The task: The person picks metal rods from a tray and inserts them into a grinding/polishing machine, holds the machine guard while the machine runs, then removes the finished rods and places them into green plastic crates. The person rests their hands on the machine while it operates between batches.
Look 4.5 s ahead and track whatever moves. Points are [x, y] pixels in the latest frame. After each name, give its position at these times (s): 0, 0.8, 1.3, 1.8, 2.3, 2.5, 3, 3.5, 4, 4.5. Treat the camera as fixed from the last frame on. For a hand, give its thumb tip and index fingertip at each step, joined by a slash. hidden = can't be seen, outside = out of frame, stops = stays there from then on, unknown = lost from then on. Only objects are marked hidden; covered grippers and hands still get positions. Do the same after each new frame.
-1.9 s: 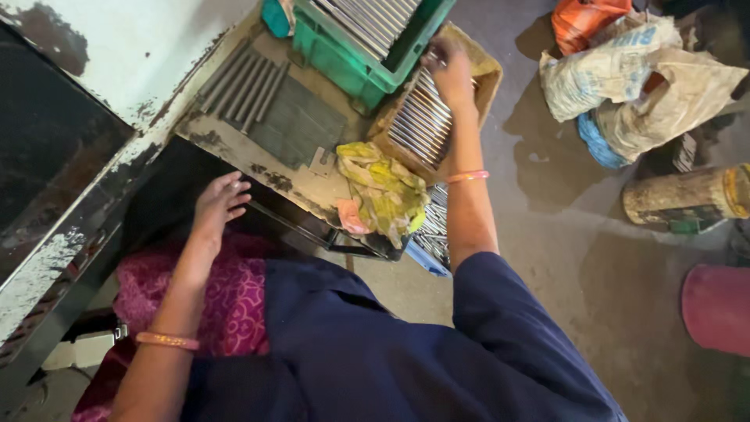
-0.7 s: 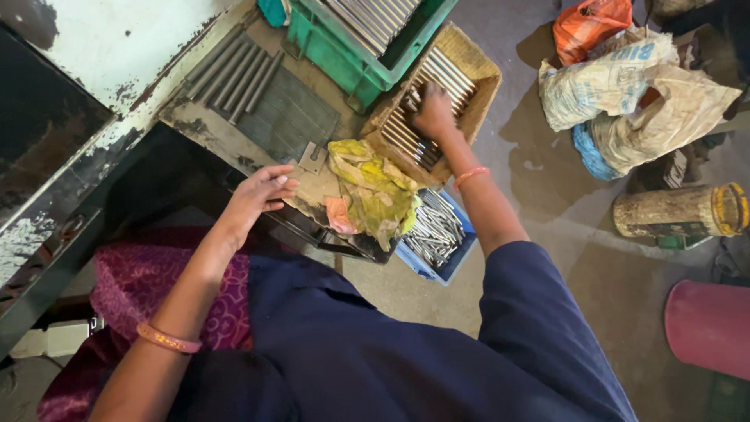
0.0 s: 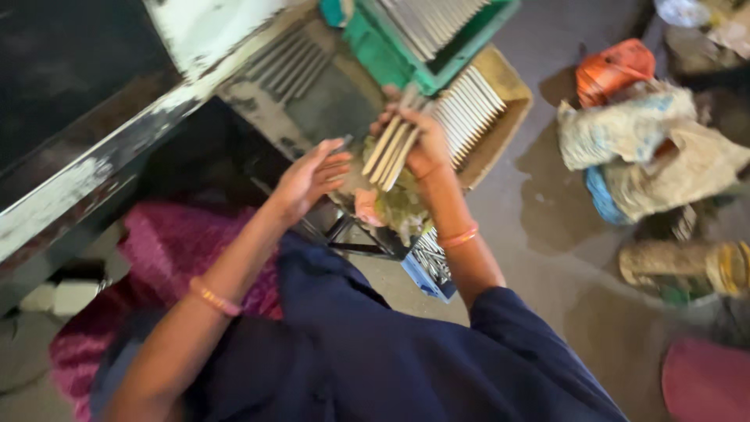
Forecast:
bunch of shiny metal rods: [393, 143] [297, 163] [309, 171] [340, 139] [347, 131] [341, 128] [353, 91] [343, 97] [346, 94] [339, 97]
single metal rod: [401, 158] [325, 175] [331, 182] [352, 157] [354, 160] [356, 159] [354, 136] [349, 143] [352, 136] [356, 143]
left hand: [323, 147]/[342, 145] [303, 169]/[308, 158] [312, 181]/[313, 179] [336, 154]/[339, 149] [343, 162]/[340, 149] [338, 157]/[334, 147] [351, 119]/[344, 109] [340, 122]/[335, 121] [330, 122]/[328, 88] [319, 137]/[322, 87]
right hand: [404, 110]/[392, 88] [306, 139]/[294, 112] [308, 150]/[295, 136] [342, 127]/[332, 113] [348, 134]/[342, 111] [351, 128]/[347, 109] [346, 103]/[351, 81] [339, 107]/[341, 84] [340, 107]/[342, 87] [367, 100]/[359, 98]

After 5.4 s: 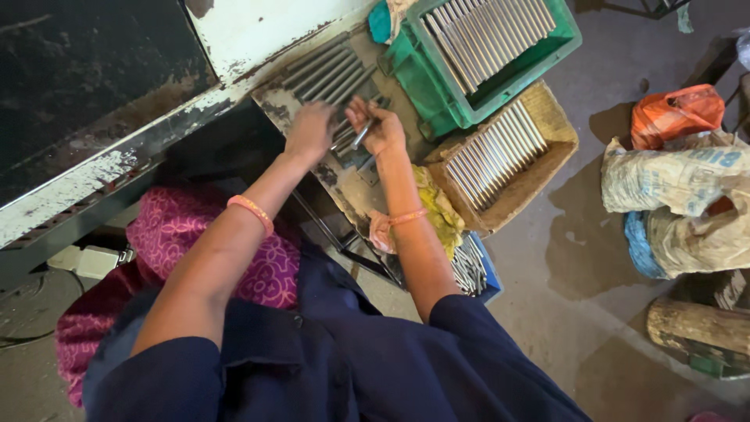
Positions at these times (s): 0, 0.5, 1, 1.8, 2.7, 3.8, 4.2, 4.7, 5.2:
bunch of shiny metal rods: [347, 136] [347, 136] [347, 136] [347, 136] [347, 136] [347, 136] [356, 119] [358, 111] [346, 114]
bunch of dull grey metal rods: [334, 80] [336, 78] [341, 83] [354, 121] [339, 96] [342, 98] [342, 98] [342, 98] [332, 87]
single metal rod: [364, 130] [367, 135] [370, 135] [364, 130] [349, 108] hidden hidden hidden hidden
left hand: [344, 114]/[346, 102] [333, 112]/[318, 76] [338, 95]/[326, 88] [354, 135]/[347, 133] [335, 108]/[333, 99] [321, 107]/[316, 75] [342, 149]/[347, 110] [346, 148]/[345, 121] [326, 94]/[316, 88]
right hand: [363, 89]/[359, 83] [363, 105]/[365, 89] [367, 103]/[365, 93] [352, 108]/[344, 79] [335, 85]/[342, 64] [380, 121]/[392, 107] [361, 116]/[379, 92] [362, 111]/[365, 105] [340, 94]/[350, 68]

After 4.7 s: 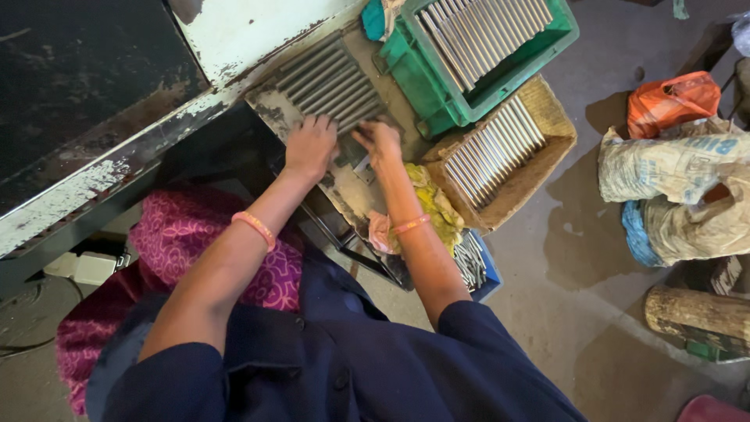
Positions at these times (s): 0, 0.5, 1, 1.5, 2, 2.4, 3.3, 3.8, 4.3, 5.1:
bunch of shiny metal rods: [354, 113] [342, 115] [340, 105] [340, 105] [340, 105] [340, 105] hidden hidden hidden hidden
single metal rod: hidden hidden hidden [340, 112] [344, 128] [288, 86] outside hidden hidden hidden
left hand: [342, 148]/[341, 121] [320, 94]/[311, 88] [325, 113]/[311, 87] [326, 120]/[317, 100] [136, 156]/[148, 151] outside unknown
right hand: [358, 110]/[361, 104] [335, 94]/[344, 66] [347, 97]/[354, 95] [338, 90]/[338, 87] [328, 99]/[335, 118] [331, 110]/[334, 117] unknown

